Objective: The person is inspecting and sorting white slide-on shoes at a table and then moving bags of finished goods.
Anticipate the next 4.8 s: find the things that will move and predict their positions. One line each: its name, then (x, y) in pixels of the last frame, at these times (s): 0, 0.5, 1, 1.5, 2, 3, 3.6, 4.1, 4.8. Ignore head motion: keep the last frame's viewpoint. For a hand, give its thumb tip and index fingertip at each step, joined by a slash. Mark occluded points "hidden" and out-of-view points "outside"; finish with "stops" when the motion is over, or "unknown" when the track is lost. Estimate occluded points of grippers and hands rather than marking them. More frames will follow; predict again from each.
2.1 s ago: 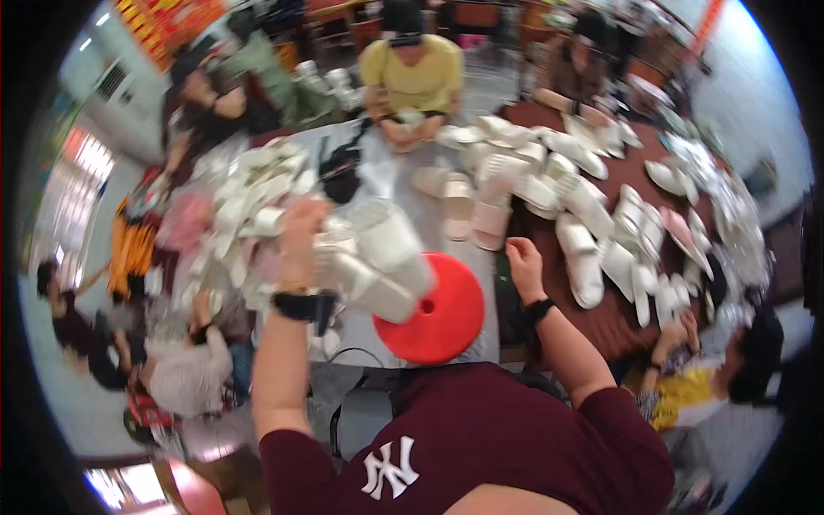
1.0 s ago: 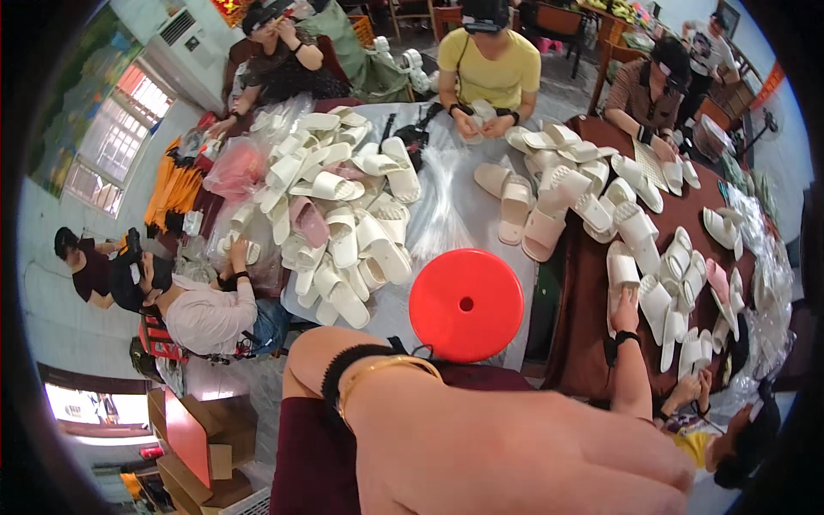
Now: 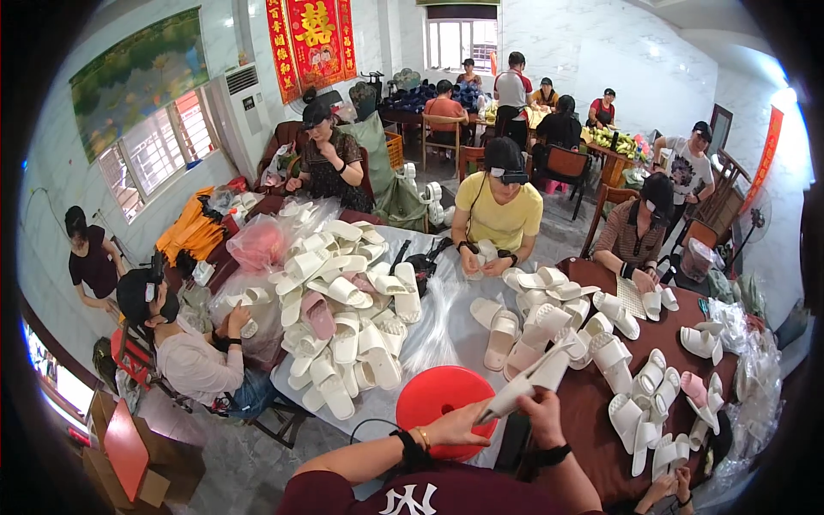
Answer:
white slide sandal: (520, 390) (463, 415) (438, 414) (441, 410) (438, 413) stops
white slide sandal: (538, 377) (484, 388) (543, 380) (484, 405) stops
left hand: (491, 438)/(497, 400) (451, 437)/(453, 418) (410, 398)/(414, 385) (453, 366)/(438, 344) (460, 407)/(459, 375) stops
right hand: (522, 400)/(526, 389) (494, 402)/(513, 377) (560, 371)/(572, 358) (505, 399)/(507, 376) (505, 412)/(504, 394) (501, 449)/(525, 448) (500, 448)/(521, 445) (492, 458)/(523, 454) (504, 445)/(530, 437)

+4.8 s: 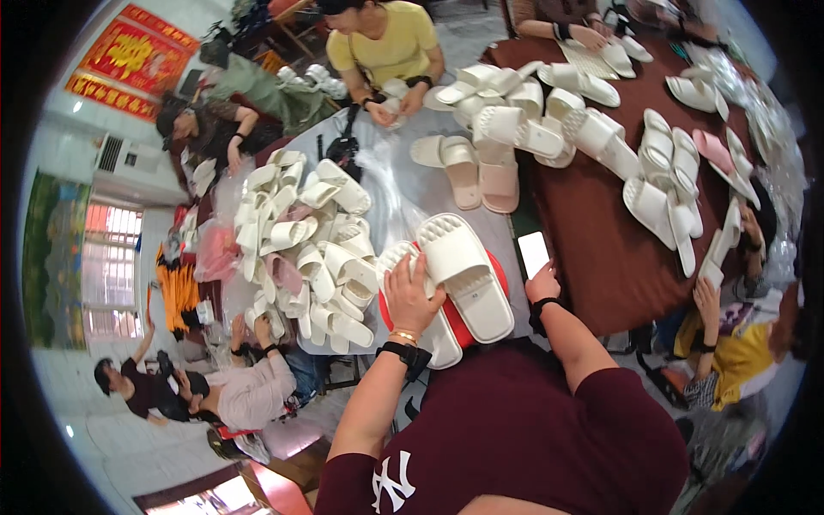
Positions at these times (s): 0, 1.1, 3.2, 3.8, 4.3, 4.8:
thin clear plastic tie: hidden hidden hidden hidden (383, 188) (350, 198)
left hand: (440, 286)/(419, 254) (401, 254)/(399, 257) (387, 269)/(387, 281) (394, 193)/(388, 212) (388, 194)/(389, 195) (351, 205)/(352, 195)
right hand: (532, 283)/(554, 262) (476, 291)/(494, 259) (405, 254)/(397, 242) (397, 276)/(393, 270) (439, 305)/(434, 302) (519, 254)/(510, 250)

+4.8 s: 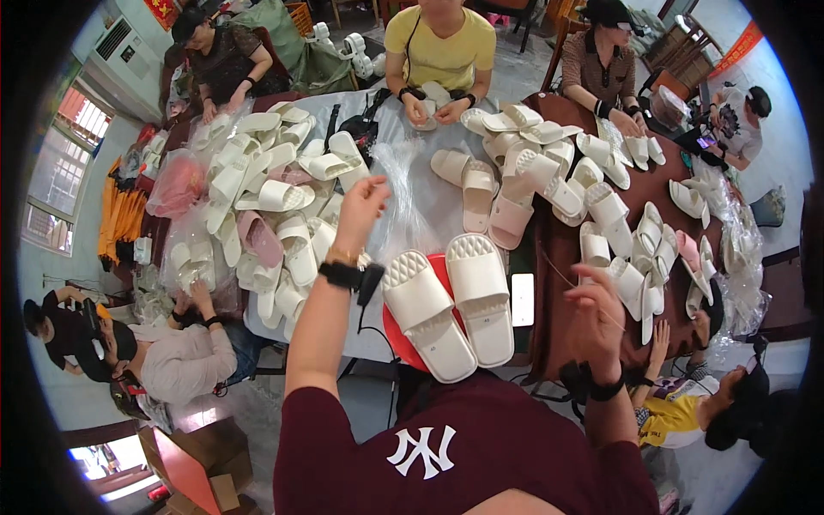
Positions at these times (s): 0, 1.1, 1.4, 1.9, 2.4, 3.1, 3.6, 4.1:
thin clear plastic tie: (389, 184) (421, 311) (410, 288) (421, 290) (472, 292) (469, 269) (464, 271) (451, 255)
left hand: (389, 192)/(389, 182) (382, 302)/(380, 292) (390, 269)/(382, 272) (398, 255)/(393, 258) (459, 242)/(455, 240) (468, 251)/(464, 249) (454, 243)/(454, 241) (442, 252)/(445, 250)
right hand: (584, 296)/(576, 290) (472, 342)/(473, 350) (431, 311)/(427, 314) (447, 324)/(445, 326) (492, 353)/(495, 351) (469, 311)/(466, 306) (471, 313)/(467, 307) (461, 270)/(461, 247)

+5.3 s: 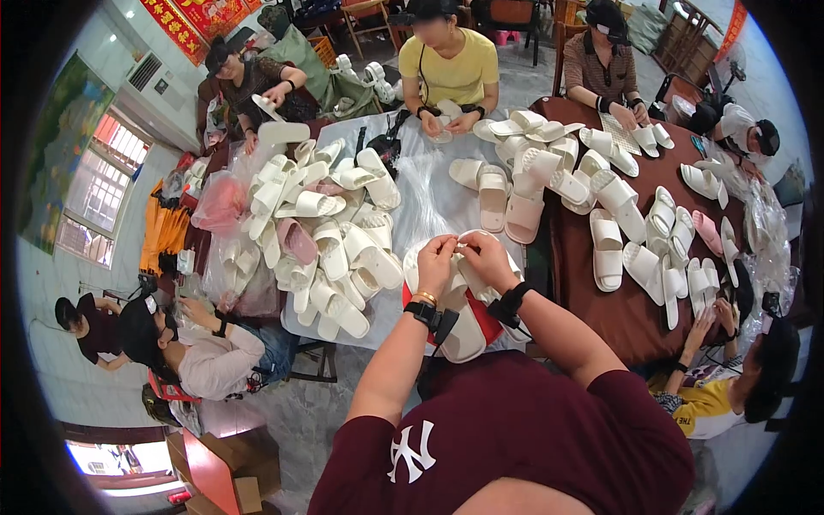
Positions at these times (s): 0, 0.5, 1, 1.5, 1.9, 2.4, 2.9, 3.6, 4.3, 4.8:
white slide sandal: (448, 306) (448, 306) (448, 306) (448, 306) (448, 306) (448, 306) (448, 306) (448, 306) (449, 298) (407, 293)
white slide sandal: (498, 290) (498, 290) (498, 290) (498, 290) (498, 290) (498, 290) (498, 290) (498, 290) (501, 281) (454, 293)
thin clear plastic tie: (458, 242) (459, 243) (465, 241) (465, 242) (466, 242) (463, 247) (470, 239) (475, 233) hidden hidden
left hand: (452, 241)/(456, 238) (455, 243)/(457, 240) (459, 245)/(461, 243) (461, 247)/(462, 244) (460, 248)/(461, 245) (459, 251)/(458, 248) (468, 248)/(468, 240) (478, 247)/(473, 242) (469, 300)/(458, 305) (421, 284)/(417, 282)
right hand: (464, 249)/(466, 243) (466, 247)/(466, 243) (473, 240)/(471, 237) (474, 240)/(470, 238) (472, 241)/(470, 238) (467, 248)/(469, 247) (475, 239)/(477, 241) (483, 236)/(484, 241) (501, 251)/(502, 237) (510, 269)/(506, 264)

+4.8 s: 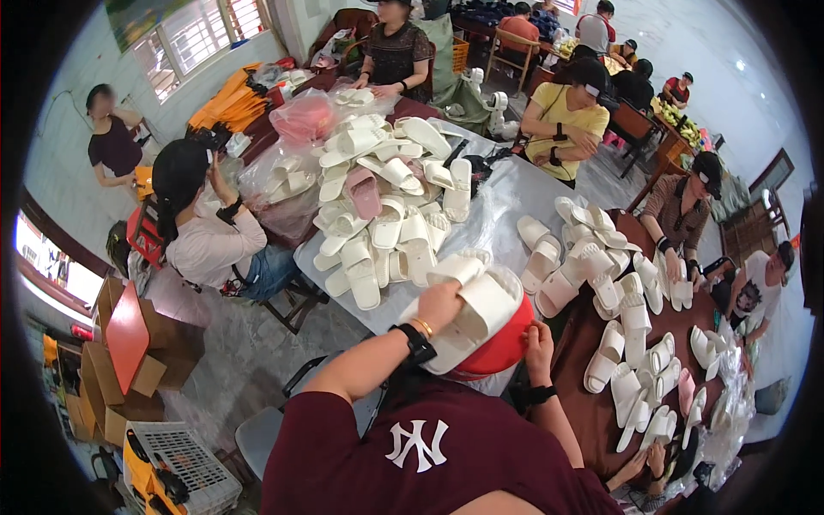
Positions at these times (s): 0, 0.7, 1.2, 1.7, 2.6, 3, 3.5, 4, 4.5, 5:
white slide sandal: (438, 296) (423, 205) stops
white slide sandal: (474, 321) (456, 223) stops
white slide sandal: (604, 357) (604, 357) (600, 359) (537, 331) (463, 304) (476, 316) (469, 317) stops
white slide sandal: (608, 359) (608, 359) (601, 363) (555, 333) (539, 334) (515, 328) stops
thin clear plastic tie: hidden hidden hidden hidden hidden hidden hidden (457, 271) (418, 259) (495, 306)
left hand: (460, 295)/(457, 292) (466, 266)/(462, 244) (481, 316)/(485, 295) (506, 338)/(509, 322) (445, 275)/(447, 264) (475, 286)/(477, 264) (446, 270)/(440, 263) (452, 277)/(449, 280) (411, 261)/(407, 261) (475, 315)/(470, 311)
right hand: (533, 327)/(531, 321) (576, 353)/(583, 346) (595, 365)/(597, 362) (540, 331)/(544, 335) (526, 332)/(520, 319) (520, 328)/(529, 297) (531, 335)/(539, 312) (528, 339)/(538, 318) (522, 334)/(536, 313) (510, 322)/(510, 302)

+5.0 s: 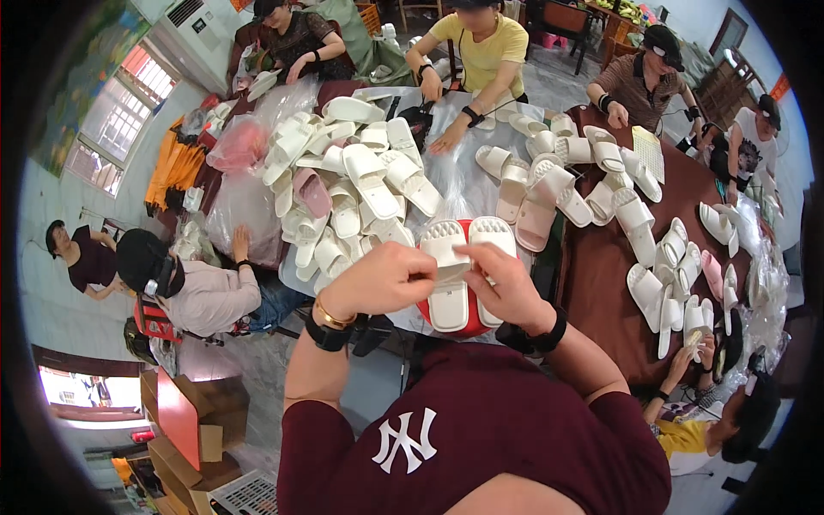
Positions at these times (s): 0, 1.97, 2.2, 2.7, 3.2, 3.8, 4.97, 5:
thin clear plastic tie: (449, 267) (457, 257) (475, 254) (487, 255) (487, 244) (490, 230) (479, 228) (479, 228)
left hand: (427, 285)/(423, 282) (422, 219)/(417, 224) (428, 209)/(424, 213) (480, 227)/(475, 226) (489, 233)/(487, 231) (478, 228)/(475, 228) stops
right hand: (476, 276)/(467, 254) (488, 289)/(493, 295) (524, 289)/(527, 290) (495, 295)/(497, 294) (492, 276)/(490, 273) (506, 240)/(504, 232) (489, 227)/(484, 228) (489, 227)/(484, 228)

